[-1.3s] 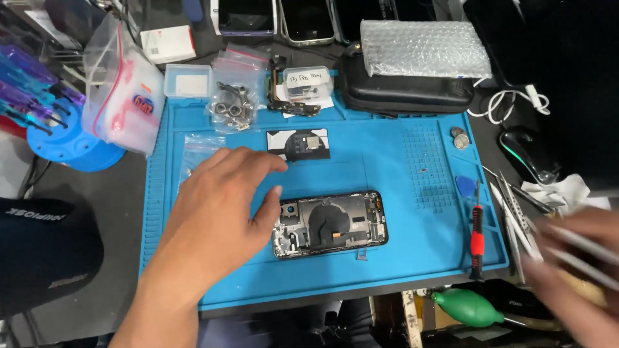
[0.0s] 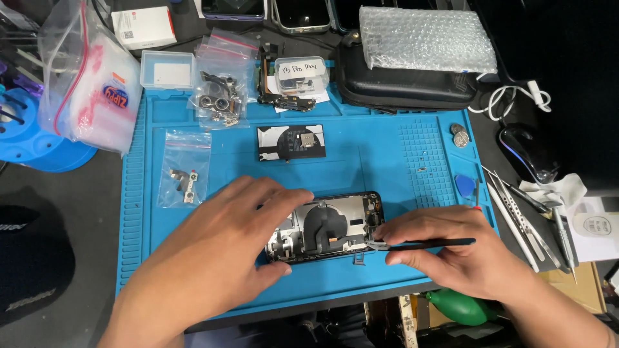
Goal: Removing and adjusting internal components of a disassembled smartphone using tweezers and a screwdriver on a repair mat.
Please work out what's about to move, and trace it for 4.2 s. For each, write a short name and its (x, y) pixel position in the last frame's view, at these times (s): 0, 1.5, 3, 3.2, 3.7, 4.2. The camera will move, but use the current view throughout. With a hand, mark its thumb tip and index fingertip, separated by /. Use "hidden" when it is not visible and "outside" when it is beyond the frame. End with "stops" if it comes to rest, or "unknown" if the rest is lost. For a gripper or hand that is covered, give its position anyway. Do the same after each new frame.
black tweezers with white tips: (422, 244) (540, 335) (547, 234) (482, 239) (437, 234) (430, 235)
right hand: (392, 265)/(387, 242) (528, 328)/(498, 319) (519, 234)/(493, 232) (462, 250)/(428, 239) (416, 251)/(414, 232) (410, 251)/(408, 234)

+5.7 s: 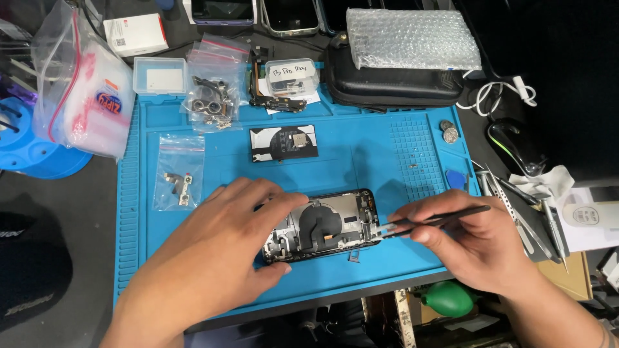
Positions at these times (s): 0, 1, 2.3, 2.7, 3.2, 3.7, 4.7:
black tweezers with white tips: (432, 221) (415, 235) (428, 260) (426, 265) (415, 269) (410, 269) (420, 259)
left hand: (282, 268)/(304, 205) (280, 267)/(305, 204) (283, 266)/(315, 203) (284, 266)/(313, 205) (294, 277)/(310, 208) (302, 282)/(309, 210) (301, 282)/(312, 211)
right hand: (415, 236)/(413, 219) (390, 253)/(392, 236) (414, 265)/(429, 262) (407, 273)/(425, 268) (393, 279)/(419, 280) (391, 276)/(410, 279) (402, 265)/(421, 264)

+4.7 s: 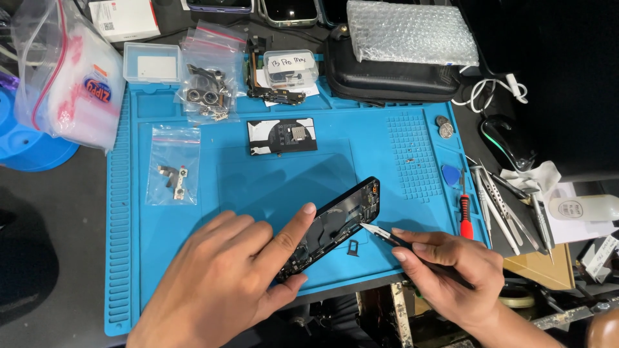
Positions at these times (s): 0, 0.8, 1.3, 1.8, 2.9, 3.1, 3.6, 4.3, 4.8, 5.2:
opened smartphone chassis: (326, 228) (329, 229) (330, 229) (326, 227) (327, 228) (326, 228) (324, 224) (314, 210) (316, 216) (316, 216)
black tweezers with white tips: (416, 252) (416, 253) (417, 252) (418, 247) (419, 251) (419, 250) (424, 252) (432, 250) (465, 234) (460, 249)
left hand: (297, 277)/(311, 205) (296, 275)/(313, 207) (296, 276)/(314, 206) (300, 276)/(311, 202) (301, 277)/(312, 205) (301, 276)/(311, 205) (301, 274)/(303, 198) (345, 248)/(344, 233) (292, 279)/(266, 178) (292, 272)/(275, 186)
right hand: (398, 258)/(417, 257) (397, 259)/(416, 258) (399, 257)/(418, 258) (400, 253)/(419, 254) (402, 256)/(419, 256) (402, 257)/(420, 257) (407, 257)/(424, 259) (412, 257)/(435, 259) (447, 252)/(452, 233) (427, 254)/(428, 238)

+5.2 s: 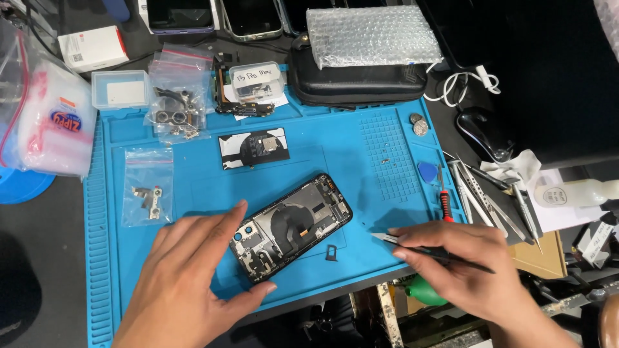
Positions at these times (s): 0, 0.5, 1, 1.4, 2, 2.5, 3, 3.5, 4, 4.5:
black tweezers with white tips: (432, 252) (421, 239) (418, 236) (426, 232) (431, 224) (414, 222) (414, 220) (427, 227) (426, 236) (426, 233)
right hand: (400, 259)/(400, 244) (391, 245)/(395, 231) (388, 242)/(391, 228) (394, 238)/(399, 224) (408, 237)/(395, 216) (399, 235)/(389, 218) (402, 233)/(389, 219) (422, 236)/(403, 223) (407, 240)/(397, 230) (403, 236)/(396, 222)

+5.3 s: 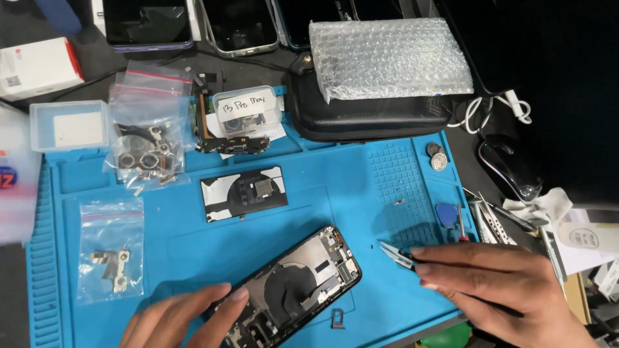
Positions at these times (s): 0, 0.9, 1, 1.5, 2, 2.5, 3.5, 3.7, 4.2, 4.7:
black tweezers with white tips: (445, 276) (450, 260) (440, 253) (433, 250) (439, 254) (436, 256) (435, 273) (423, 302) (411, 302) (412, 298)
left hand: outside/(249, 288) outside/(251, 280) outside/(253, 278) (268, 347)/(252, 279) outside/(250, 279) outside/(250, 279) outside/(251, 285) outside/(256, 291) outside/(255, 305) outside/(263, 311)
right hand: (437, 291)/(415, 268) (445, 276)/(415, 261) (433, 271)/(402, 255) (425, 265)/(392, 254) (422, 274)/(407, 250) (419, 277)/(403, 253) (408, 288)/(407, 270) (399, 312)/(402, 289) (390, 305)/(392, 288) (392, 304)/(394, 287)

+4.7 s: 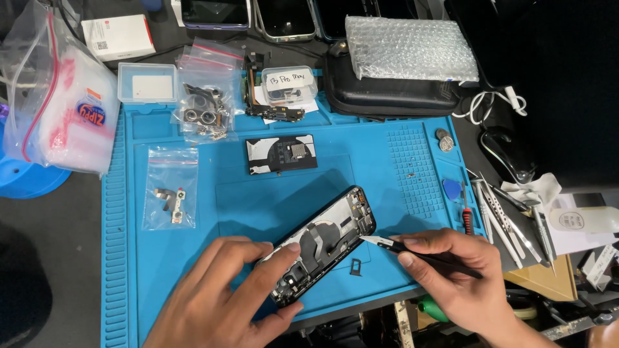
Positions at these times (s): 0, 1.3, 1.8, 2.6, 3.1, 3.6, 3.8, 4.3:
left hand: (294, 311)/(295, 251) (294, 311)/(301, 254) (302, 317)/(315, 267) (305, 332)/(318, 271) (306, 311)/(318, 263) (294, 306)/(310, 258) stops

